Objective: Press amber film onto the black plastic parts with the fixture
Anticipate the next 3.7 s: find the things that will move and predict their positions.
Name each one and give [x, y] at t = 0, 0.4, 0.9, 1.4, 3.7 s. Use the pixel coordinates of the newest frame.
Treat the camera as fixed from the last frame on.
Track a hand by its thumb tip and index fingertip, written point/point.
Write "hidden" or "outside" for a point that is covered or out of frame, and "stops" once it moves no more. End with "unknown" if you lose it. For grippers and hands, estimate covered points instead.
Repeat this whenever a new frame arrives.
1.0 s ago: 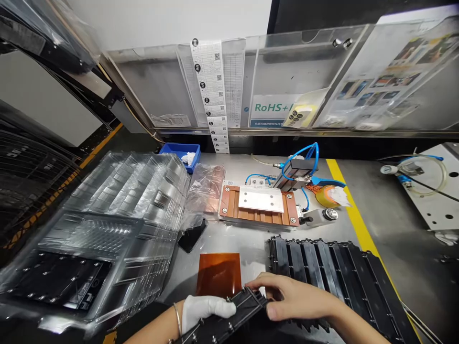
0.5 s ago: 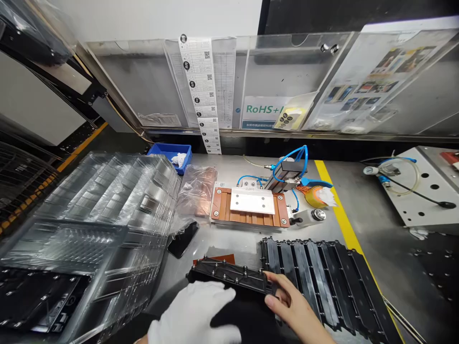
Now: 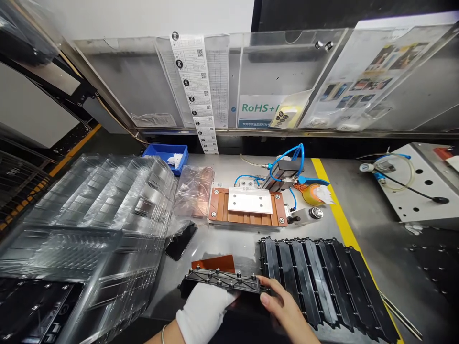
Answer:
black ribbed plastic part: [228, 290] [229, 288] [218, 288] [225, 286] outside
left hand: [244, 301]/[254, 298] [236, 302]/[246, 307] [252, 299]/[268, 298] [231, 301]/[244, 297] outside

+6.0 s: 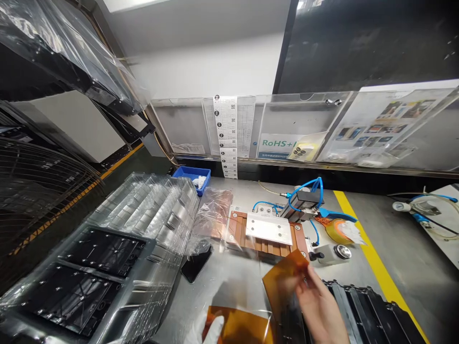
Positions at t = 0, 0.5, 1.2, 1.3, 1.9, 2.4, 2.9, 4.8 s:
amber film sheet: [285, 285] [301, 272] [273, 268] [272, 261] [268, 231] stops
right hand: [304, 266]/[302, 263] [308, 262]/[306, 264] [298, 263]/[299, 280] [303, 254]/[305, 273] [289, 224]/[296, 234] [288, 224]/[296, 234] [309, 245]/[312, 245] unknown

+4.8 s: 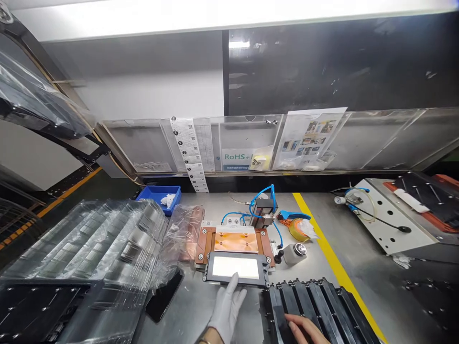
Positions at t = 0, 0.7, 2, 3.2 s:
black ribbed plastic part: [236, 269] [237, 240] [236, 258] [228, 305]
left hand: [238, 276]/[224, 279] [241, 265]/[241, 255] unknown

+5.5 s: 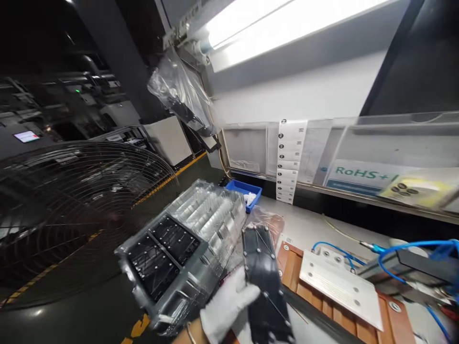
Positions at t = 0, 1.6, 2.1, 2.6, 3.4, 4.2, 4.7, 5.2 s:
black ribbed plastic part: [265, 285] [216, 213] stops
amber film sheet: hidden hidden outside outside outside outside [336, 320] [337, 284]
left hand: [261, 288]/[265, 264] outside/[259, 331] outside outside [266, 339]/outside outside [304, 277]/[299, 286] [307, 260]/[299, 263]

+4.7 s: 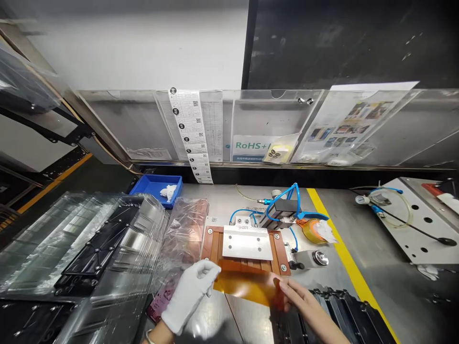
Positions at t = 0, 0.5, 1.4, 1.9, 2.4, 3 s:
amber film sheet: [248, 288] [248, 248] stops
left hand: [220, 269]/[219, 279] [225, 242]/[220, 248] [225, 239]/[223, 243] stops
right hand: [277, 282]/[278, 297] [268, 240]/[277, 255] [267, 240]/[279, 250] [266, 240]/[279, 249] [268, 243]/[271, 247] [269, 240]/[271, 246]

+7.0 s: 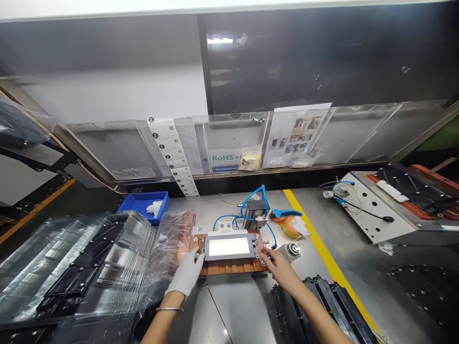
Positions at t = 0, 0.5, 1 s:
black ribbed plastic part: [229, 247] [234, 294] [224, 332]
right hand: [263, 253]/[260, 249] [265, 302]/[263, 291] outside/[246, 318]

